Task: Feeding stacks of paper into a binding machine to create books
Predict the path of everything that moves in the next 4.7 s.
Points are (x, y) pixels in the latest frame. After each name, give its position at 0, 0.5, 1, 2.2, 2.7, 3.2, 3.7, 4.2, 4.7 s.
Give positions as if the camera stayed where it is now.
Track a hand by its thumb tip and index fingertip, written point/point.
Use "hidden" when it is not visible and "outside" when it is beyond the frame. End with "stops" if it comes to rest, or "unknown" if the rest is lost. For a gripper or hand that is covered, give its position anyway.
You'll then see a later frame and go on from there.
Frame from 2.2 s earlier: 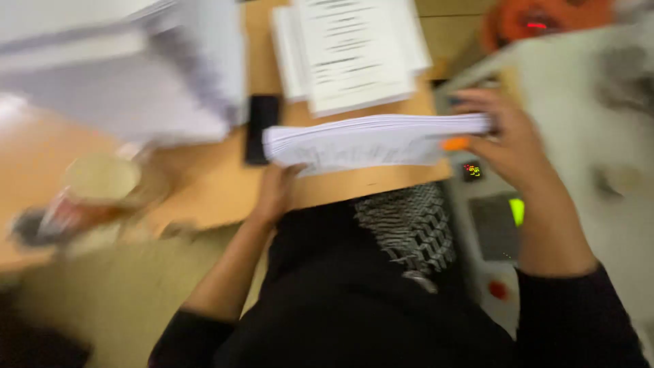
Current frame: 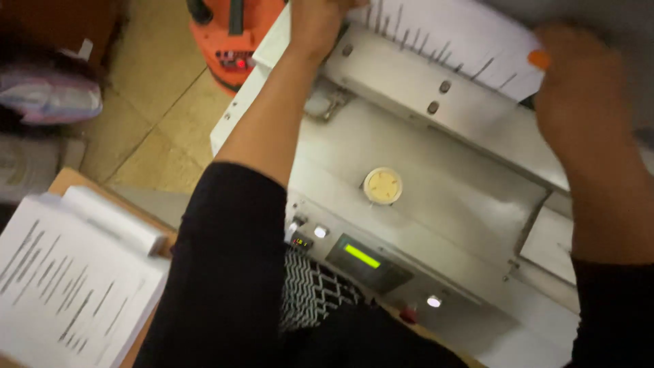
block of printed white pages: (455, 41) (506, 103) outside hidden hidden hidden hidden hidden hidden
block of printed white pages: (66, 286) (66, 286) hidden (91, 231) (95, 227) (173, 252) (210, 274) (209, 275) (215, 270)
left hand: (364, 8)/(352, 1) (255, 267)/(257, 232) unknown

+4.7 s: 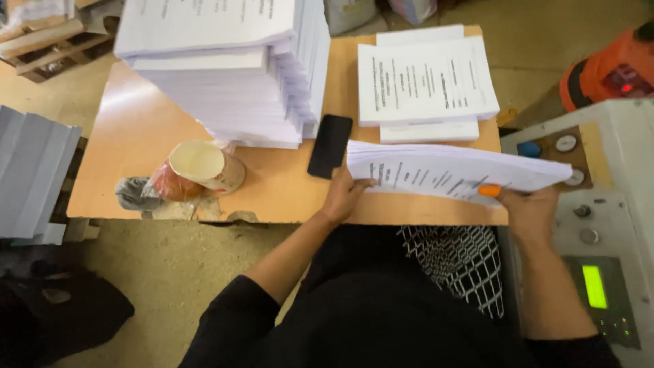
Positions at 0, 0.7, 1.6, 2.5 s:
block of printed white pages: (455, 171) (445, 170) (426, 172) (428, 182)
left hand: (373, 179)/(373, 169) (371, 180)/(372, 173) (373, 178)/(371, 174) (369, 184)/(371, 185)
right hand: (485, 185)/(505, 168) (565, 174)/(540, 152) (546, 177)/(528, 159) (578, 202)/(556, 184)

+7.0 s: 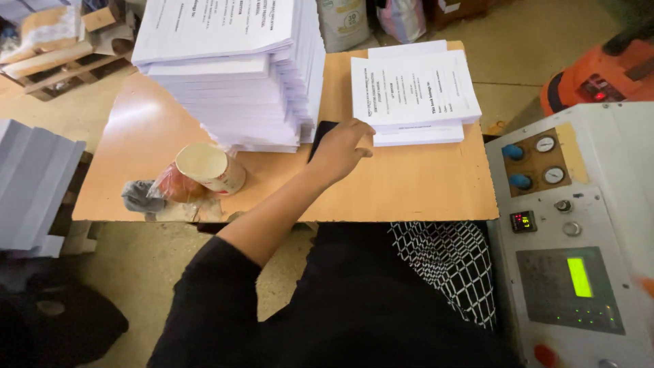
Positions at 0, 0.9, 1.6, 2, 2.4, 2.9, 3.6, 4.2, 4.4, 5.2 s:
block of printed white pages: (414, 88) (412, 90) (413, 82) (429, 78) (444, 137) (433, 168) (427, 170) (413, 166) (413, 172) (403, 169)
left hand: (372, 154)/(374, 135) (377, 133)/(378, 116) (379, 123)/(385, 106) (358, 86)/(349, 80) (358, 144)/(352, 127) (361, 172)/(352, 154) (363, 178)/(356, 174) (355, 178)/(358, 177) (356, 180)/(356, 184) (366, 186)/(370, 186)

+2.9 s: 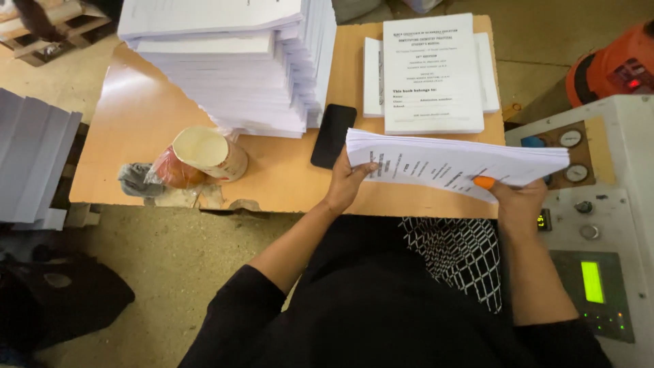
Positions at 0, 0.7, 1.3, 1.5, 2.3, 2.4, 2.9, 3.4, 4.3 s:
block of printed white pages: (455, 164) (448, 165) (433, 162) (432, 168) (422, 165) (422, 163) (422, 163) (414, 161) (446, 169)
left hand: (375, 165)/(366, 145) (377, 171)/(368, 166) (368, 171)/(370, 169) (368, 172)/(368, 176) (378, 178)/(382, 178) (377, 176)/(381, 175) (374, 172)/(377, 164) (376, 171)/(380, 162) (378, 177)/(378, 157)
right hand: (478, 179)/(496, 163) (487, 185)/(516, 158) (543, 177)/(524, 158) (544, 174)/(524, 161) (542, 170)/(519, 151) (545, 170)/(519, 153) (546, 179)/(535, 183) (529, 170)/(509, 167) (563, 180)/(544, 171)

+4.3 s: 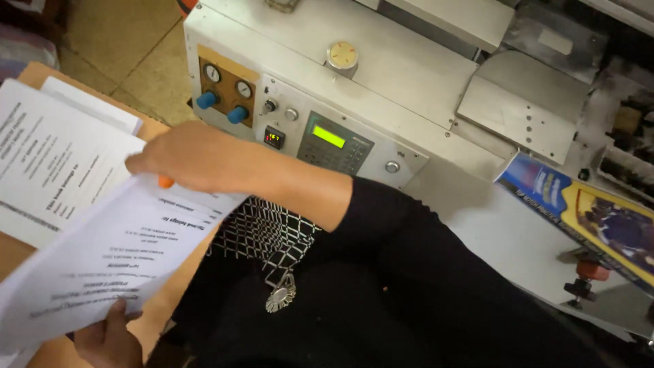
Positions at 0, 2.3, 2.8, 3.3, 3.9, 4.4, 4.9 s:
block of printed white pages: (118, 256) hidden (180, 236) (208, 252) (126, 208) (151, 200) (161, 204)
right hand: (177, 164)/(157, 178) (355, 164)/(279, 147) (277, 145)/(260, 147) (257, 196)/(258, 195) (196, 198)/(185, 178) (182, 185)/(172, 156) (197, 188)/(184, 159)

